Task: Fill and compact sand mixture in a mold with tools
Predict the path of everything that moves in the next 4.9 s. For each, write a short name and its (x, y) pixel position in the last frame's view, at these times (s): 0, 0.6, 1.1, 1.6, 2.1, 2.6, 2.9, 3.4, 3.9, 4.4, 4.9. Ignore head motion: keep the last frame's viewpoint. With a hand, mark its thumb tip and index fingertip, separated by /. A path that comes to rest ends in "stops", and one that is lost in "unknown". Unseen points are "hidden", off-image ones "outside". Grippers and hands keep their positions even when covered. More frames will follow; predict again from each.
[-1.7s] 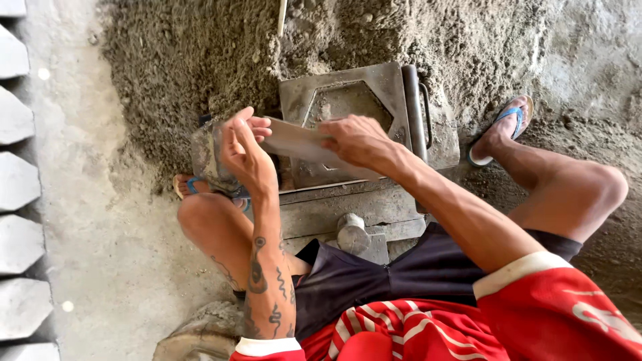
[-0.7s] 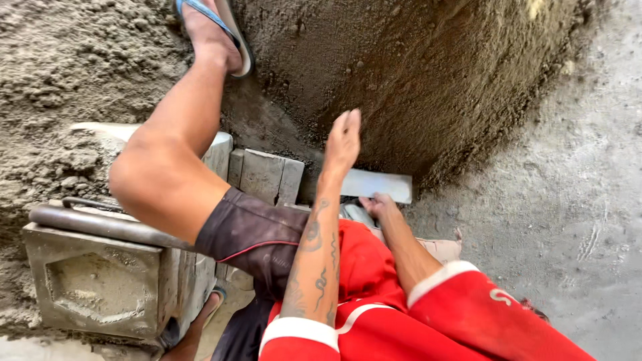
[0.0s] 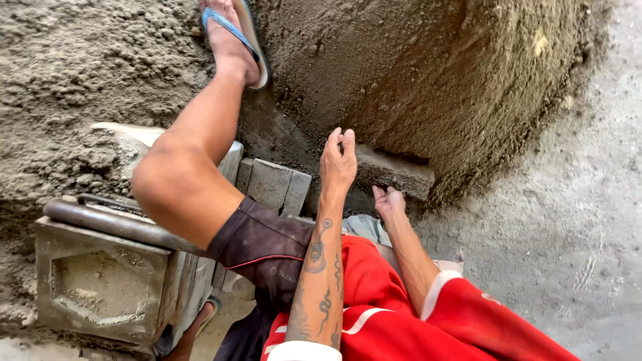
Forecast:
flat rectangular metal scraper plate: (391, 172) (329, 50) (60, 257) outside (38, 285) (37, 283) (47, 319) (104, 279) (109, 244) (136, 233) (137, 230)
left hand: (350, 130)/(338, 129) (56, 133)/(88, 68) (36, 352)/(8, 335) (57, 353)/(37, 333) (162, 301)/(148, 301) (103, 313)/(115, 308) outside outside (62, 309)/(55, 300) (79, 299)/(71, 296) (66, 301)/(75, 294)
right hand: (390, 184)/(388, 184) (343, 78)/(351, 64) (89, 263)/(79, 257) (9, 288)/(20, 280) (78, 283)/(69, 276) (68, 280)/(74, 273) (75, 317)/(88, 301) (99, 293)/(136, 259) (100, 244)/(146, 242) (131, 237)/(174, 223) (131, 237)/(173, 222)

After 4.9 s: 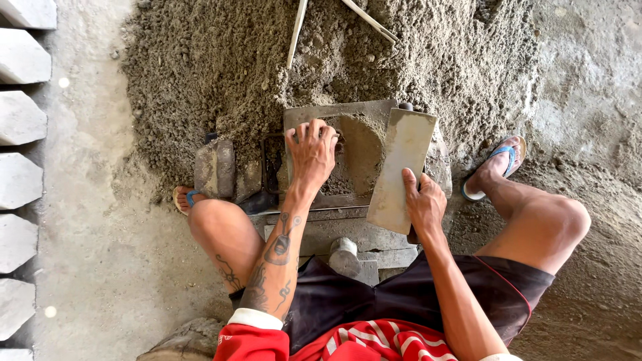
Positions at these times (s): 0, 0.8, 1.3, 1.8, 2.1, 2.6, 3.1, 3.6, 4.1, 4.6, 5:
flat rectangular metal scraper plate: (402, 170) (401, 170) (402, 171) (401, 171) (401, 171) (409, 169) (393, 141) (381, 119) (394, 143) (387, 147) (393, 146)
left hand: (333, 137)/(332, 139) (338, 142)/(335, 137) (338, 142)/(334, 142) (332, 131)/(331, 138) (335, 134)/(333, 138) (341, 131)/(330, 140) (325, 124)/(316, 139) (324, 129)/(320, 130) (362, 170)/(360, 155) (357, 164)/(354, 159) (350, 150)/(349, 147)
right hand: (406, 171)/(414, 193) (406, 170)/(414, 194) (406, 170)/(414, 193) (406, 170)/(414, 193) (404, 170)/(413, 193) (413, 168)/(411, 191) (387, 142)/(396, 166) (390, 139)/(392, 156) (397, 162)/(401, 179) (388, 162)/(390, 173) (397, 161)/(399, 177)

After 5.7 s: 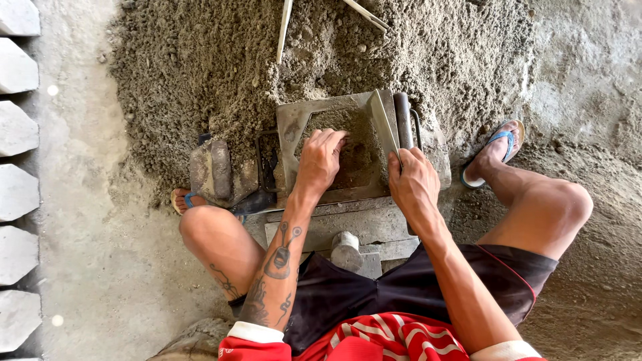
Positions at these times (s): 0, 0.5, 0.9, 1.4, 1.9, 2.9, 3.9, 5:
flat rectangular metal scraper plate: (388, 138) (386, 138) (393, 145) (371, 151) (367, 151) (375, 148) (322, 118) (385, 152)
left hand: (344, 142)/(345, 140) (338, 134)/(334, 137) (336, 135)/(325, 143) (292, 117)/(291, 111) (289, 126)/(286, 122) (306, 143)/(295, 117) (203, 153)/(194, 111) (305, 142)/(293, 114)
right hand: (393, 154)/(395, 172) (390, 155)/(394, 170) (396, 152)/(399, 172) (363, 165)/(372, 181) (363, 153)/(385, 175) (371, 149)/(387, 167) (341, 138)/(341, 146) (393, 153)/(396, 171)

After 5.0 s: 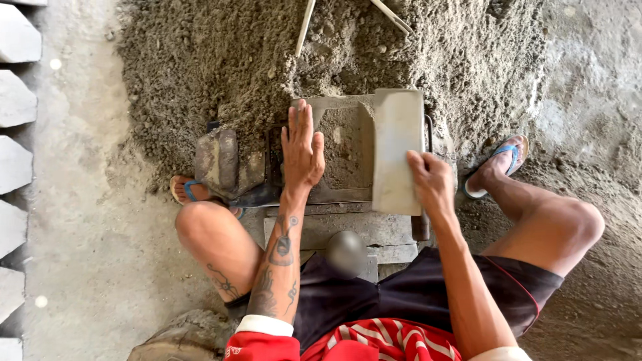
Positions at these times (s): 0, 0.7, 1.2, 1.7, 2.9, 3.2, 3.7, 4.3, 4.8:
flat rectangular metal scraper plate: (398, 151) (369, 148) (311, 154) (563, 212) (553, 314) stops
left hand: (320, 135)/(310, 105) (331, 138)/(320, 110) (314, 129)/(306, 103) outside/(625, 160) outside/(613, 279) outside/(640, 233) (384, 118)/(397, 102) (273, 120)/(282, 113) (293, 130)/(290, 121)
right hand: (406, 153)/(407, 172) (368, 152)/(377, 171) (319, 155)/(326, 174) (556, 227)/(547, 246) (608, 315)/(598, 313) (592, 252)/(589, 245) (389, 142)/(385, 140) (321, 153)/(327, 135) (293, 183)/(302, 150)

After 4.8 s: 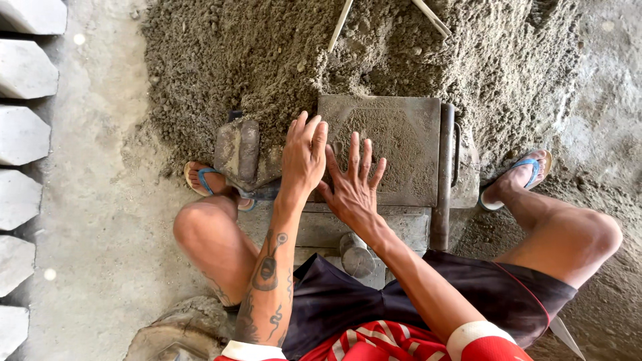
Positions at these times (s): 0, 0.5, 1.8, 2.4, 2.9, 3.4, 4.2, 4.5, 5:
left hand: (325, 127)/(320, 117) (333, 127)/(325, 117) (336, 125)/(328, 121) (341, 127)/(331, 124) (339, 127)/(330, 124) (340, 127)/(330, 124) (341, 127)/(332, 126) (342, 127)/(332, 125) (399, 166)/(406, 129)
right hand: (316, 180)/(328, 147) (323, 178)/(344, 147) (368, 164)/(374, 162) (369, 167)/(375, 163) (378, 159)/(379, 162) (360, 170)/(379, 143) (356, 176)/(382, 145) (353, 174)/(383, 145) (441, 126)/(381, 121)

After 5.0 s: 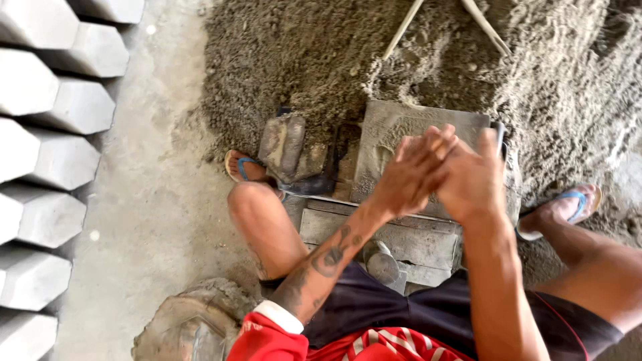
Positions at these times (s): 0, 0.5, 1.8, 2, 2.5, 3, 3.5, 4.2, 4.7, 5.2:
hexagonal metal press lid with handle: (291, 145) (291, 145) (284, 128) (282, 126) (299, 125) (424, 146) (428, 159) stops
left hand: (444, 174)/(455, 138) (313, 131)/(300, 124) (290, 132)/(267, 130) (291, 137)/(268, 130) (313, 134)/(286, 123) (422, 164)/(426, 132) (421, 176)/(431, 146) (420, 175)/(429, 147) (427, 177)/(421, 148) (383, 143)/(342, 123)
right hand: (494, 138)/(431, 128) (347, 128)/(339, 121) (305, 127)/(297, 122) (303, 147)/(287, 137) (317, 127)/(305, 89) (426, 167)/(442, 132) (429, 177)/(445, 148) (430, 176)/(445, 149) (424, 177)/(439, 149) (471, 205)/(488, 214)

